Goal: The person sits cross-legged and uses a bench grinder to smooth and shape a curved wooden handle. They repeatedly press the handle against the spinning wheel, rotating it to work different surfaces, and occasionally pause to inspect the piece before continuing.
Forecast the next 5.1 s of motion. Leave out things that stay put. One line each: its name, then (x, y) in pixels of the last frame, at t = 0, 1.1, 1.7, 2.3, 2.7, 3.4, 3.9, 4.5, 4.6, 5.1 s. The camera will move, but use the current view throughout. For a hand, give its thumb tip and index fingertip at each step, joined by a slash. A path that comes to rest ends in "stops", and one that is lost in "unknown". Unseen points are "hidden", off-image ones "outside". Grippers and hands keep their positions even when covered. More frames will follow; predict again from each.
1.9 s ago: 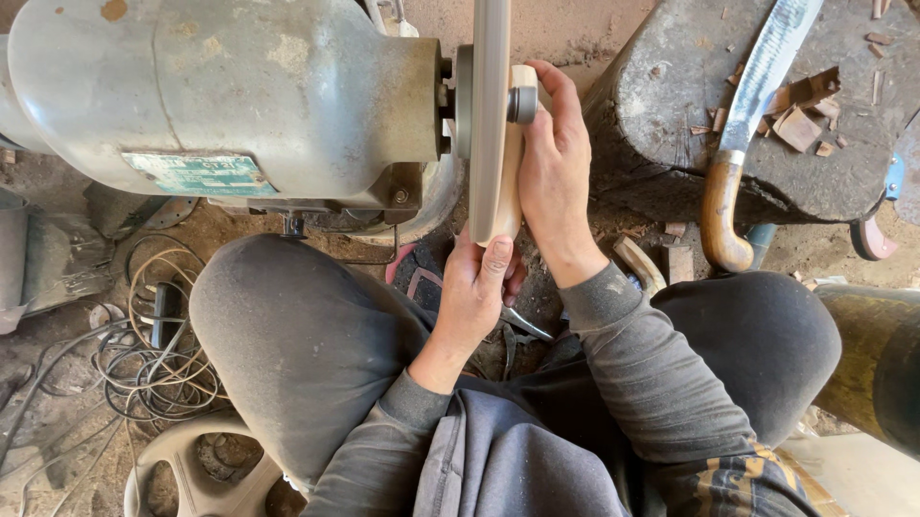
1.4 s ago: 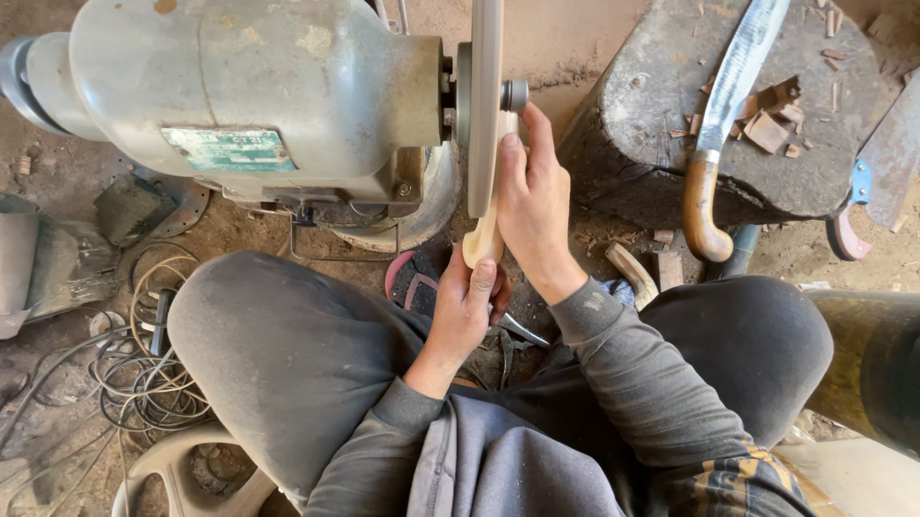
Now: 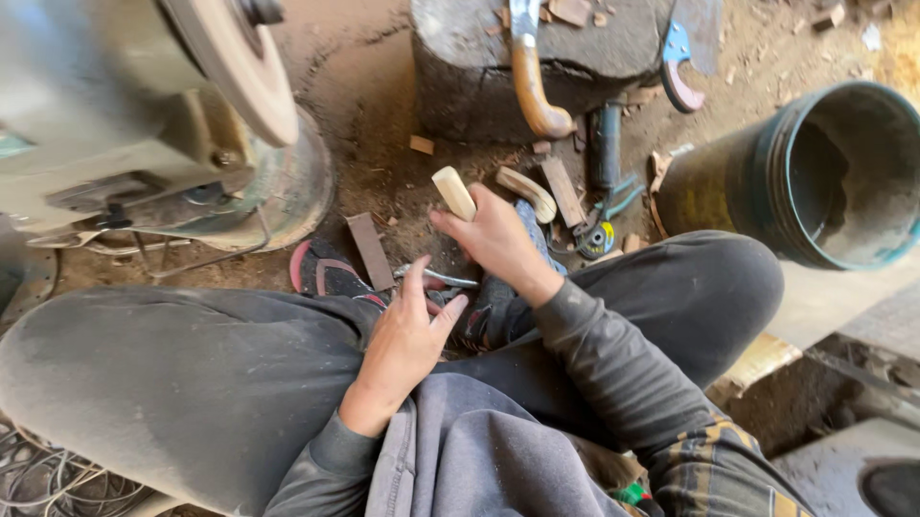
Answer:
pale sanded wooden handle: (459, 198) (499, 183) (526, 266) (607, 196) (621, 225) (629, 209) (631, 210) hidden hidden hidden
curved wooden handle with dark crack: (529, 191) (529, 191) (529, 191) (529, 191) (529, 191) (529, 191) (511, 184) (447, 152) (454, 153) (489, 137)
left hand: (462, 303)/(424, 255) (412, 268)/(403, 247) (417, 276)/(409, 252) (428, 288)/(423, 260) (454, 296)/(450, 267) (467, 305)/(461, 276) (464, 298)/(456, 271) (449, 218)/(431, 184) (456, 206)/(446, 187) (446, 218)/(474, 230)
right hand: (445, 224)/(468, 225) (494, 190)/(495, 179) (522, 280)/(521, 278) (598, 205)/(599, 211) (597, 234)/(612, 241) (605, 221)/(646, 232) (517, 206)/(531, 169) (464, 98)/(430, 50) (477, 76)/(419, 39) (522, 90)/(488, 27)

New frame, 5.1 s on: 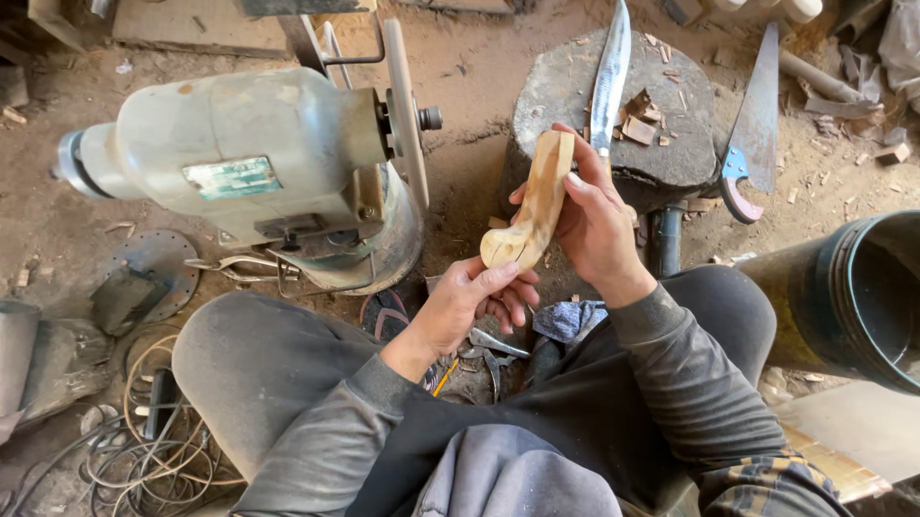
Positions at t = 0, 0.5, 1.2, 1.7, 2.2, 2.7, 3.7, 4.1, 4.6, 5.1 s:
curved wooden handle with dark crack: (539, 205) (466, 141) (495, 134) (510, 130) (513, 137) (515, 136) (492, 147) (492, 153) (489, 163) (463, 180)
left hand: (508, 267)/(529, 280) (494, 259)/(530, 266) (472, 247)/(518, 262) (465, 242)/(510, 265) (470, 242)/(507, 270) (466, 237)/(514, 252) (457, 236)/(503, 274) (468, 244)/(519, 286) (458, 241)/(492, 239) (485, 247)/(487, 238)
right hand: (573, 177)/(552, 135) (547, 177)/(537, 133) (532, 181)/(537, 145) (544, 174)/(533, 153) (535, 176)/(531, 148) (531, 165)/(529, 157) (541, 170)/(526, 146) (531, 168)/(519, 154) (546, 166)/(546, 158) (542, 166)/(546, 174)

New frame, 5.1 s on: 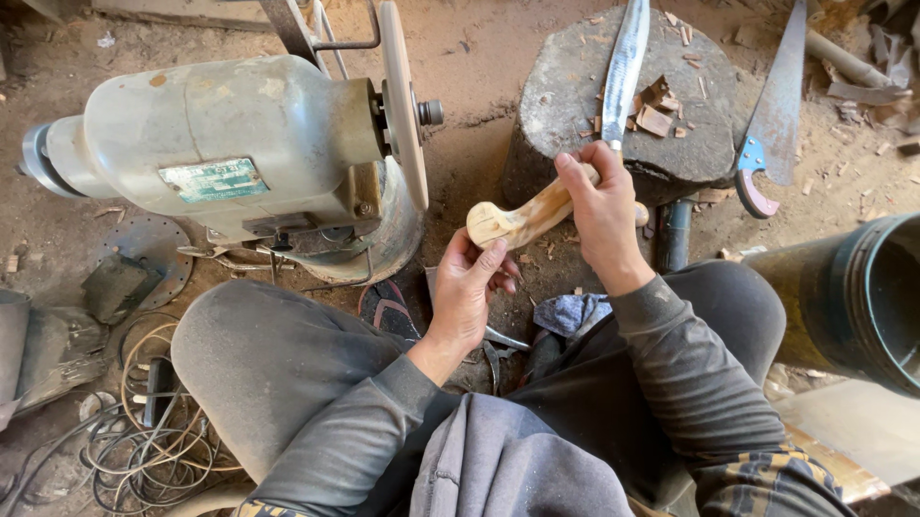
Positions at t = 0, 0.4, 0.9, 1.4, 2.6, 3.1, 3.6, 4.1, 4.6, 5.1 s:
curved wooden handle with dark crack: (533, 214) (539, 207) (504, 180) (484, 166) (485, 166) (493, 190) stops
left hand: (499, 244)/(500, 234) (509, 234)/(511, 224) (499, 191)/(516, 224) (479, 170)/(492, 206) (478, 171)/(489, 210) (484, 188)/(486, 232) (489, 175)/(512, 176) (492, 179)/(512, 174) (493, 180)/(508, 166) (485, 184)/(514, 181)
right hand: (563, 161)/(565, 169) (560, 156)/(564, 178) (507, 130)/(515, 146) (491, 115)/(502, 130) (487, 117)/(491, 120) (504, 158)/(525, 173) (504, 152)/(508, 171) (506, 154)/(511, 171) (499, 151)/(506, 160) (504, 158)/(512, 178)

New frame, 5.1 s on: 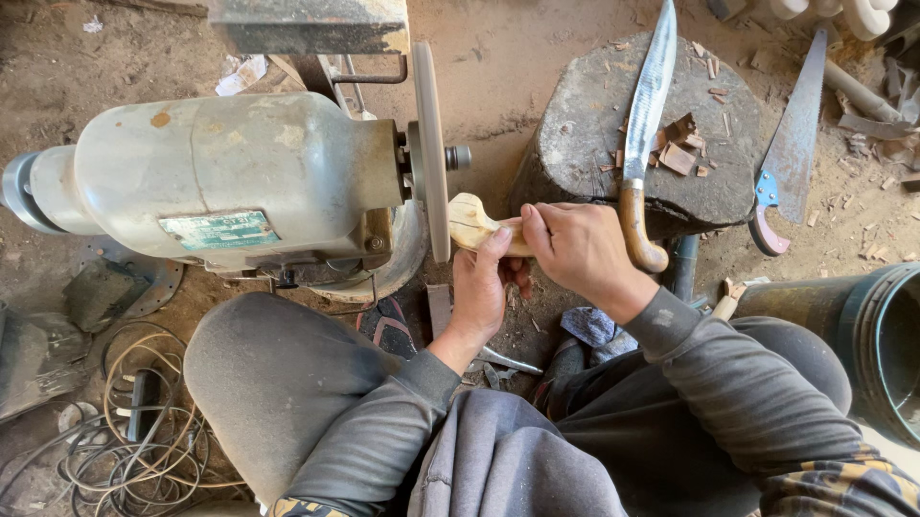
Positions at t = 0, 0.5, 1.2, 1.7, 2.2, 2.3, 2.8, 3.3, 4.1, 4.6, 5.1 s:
curved wooden handle with dark crack: (503, 234) (484, 238) (502, 253) (522, 257) (502, 259) (501, 257) (486, 261) (473, 253) (469, 216) (464, 191) (469, 223)
left hand: (500, 232)/(530, 225) (491, 236)/(515, 241) (526, 259)/(529, 239) (548, 282)/(545, 276) (533, 272)/(547, 290) (530, 270)/(545, 286) (501, 285)/(517, 298) (483, 279)/(503, 298) (484, 270)/(492, 286) (482, 251)/(490, 264) (476, 268)/(502, 293)
right hand: (524, 210)/(530, 226) (507, 250)/(504, 243) (533, 244)/(533, 243) (524, 236)/(508, 234) (471, 215)/(482, 222) (468, 210)/(480, 220) (477, 197)/(483, 221) (482, 190)/(484, 215) (496, 151)/(476, 170) (495, 126)/(482, 149) (488, 155)/(478, 181)

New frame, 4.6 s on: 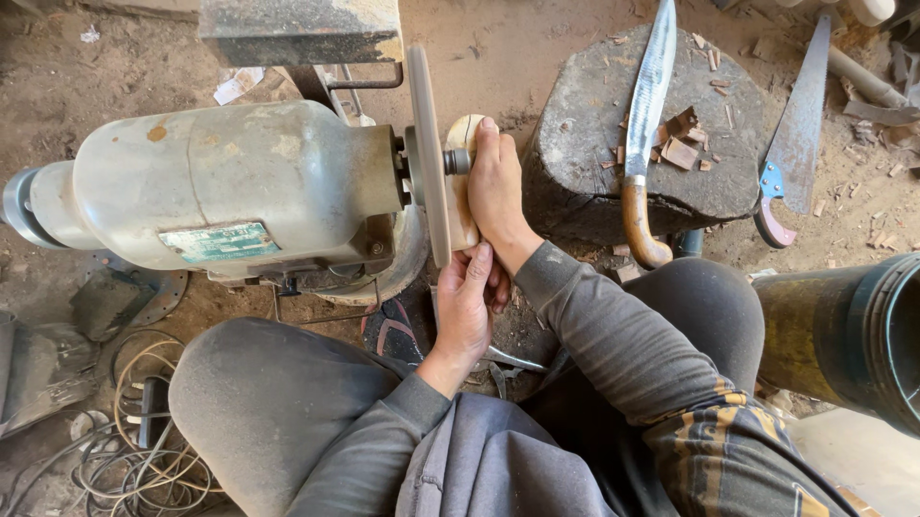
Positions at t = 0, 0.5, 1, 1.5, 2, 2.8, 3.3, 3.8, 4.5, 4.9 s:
curved wooden handle with dark crack: (460, 190) (466, 222) (478, 256) (480, 250) (472, 216) (462, 200) (474, 248) (536, 293) (498, 288) (477, 272)
left hand: (480, 250)/(488, 263) (473, 267)/(501, 292) (521, 301)/(537, 315) (503, 301)/(526, 318) (494, 272)/(502, 282) (470, 260)/(490, 266) (501, 302)/(526, 313) (544, 356)/(521, 326) (526, 337)/(539, 336) (508, 312)/(523, 316)
right hand: (491, 124)/(478, 147) (483, 153)/(475, 180) (464, 191)/(467, 213) (485, 183)/(479, 204) (488, 151)/(482, 163) (484, 125)/(475, 141) (484, 185)/(475, 198) (568, 231)/(501, 218) (498, 224)/(484, 226) (464, 198)/(465, 216)

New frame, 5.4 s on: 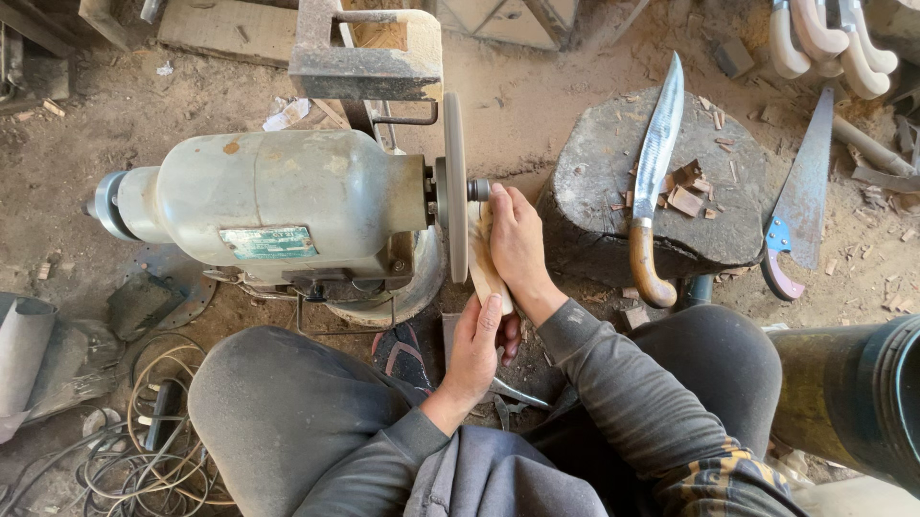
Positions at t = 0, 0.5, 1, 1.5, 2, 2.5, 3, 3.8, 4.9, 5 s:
curved wooden handle with dark crack: (483, 258) (483, 229) (483, 216) (529, 255) (577, 276) (551, 273) (558, 273) (519, 270) (500, 270) (506, 271)
left hand: (496, 300)/(508, 309) (491, 286)/(507, 298) (488, 265)/(505, 279) (602, 509)/outside outside (563, 324)/(528, 280) (559, 311)/(569, 310) (554, 296)/(555, 308) (523, 306)/(526, 312) (534, 305)/(537, 313)
right hand: (499, 189)/(487, 206) (512, 165)/(499, 186) (515, 150)/(503, 168) (561, 194)/(544, 214) (616, 203)/(594, 213) (599, 222)/(574, 212) (602, 240)/(572, 218) (496, 219)/(507, 230) stops

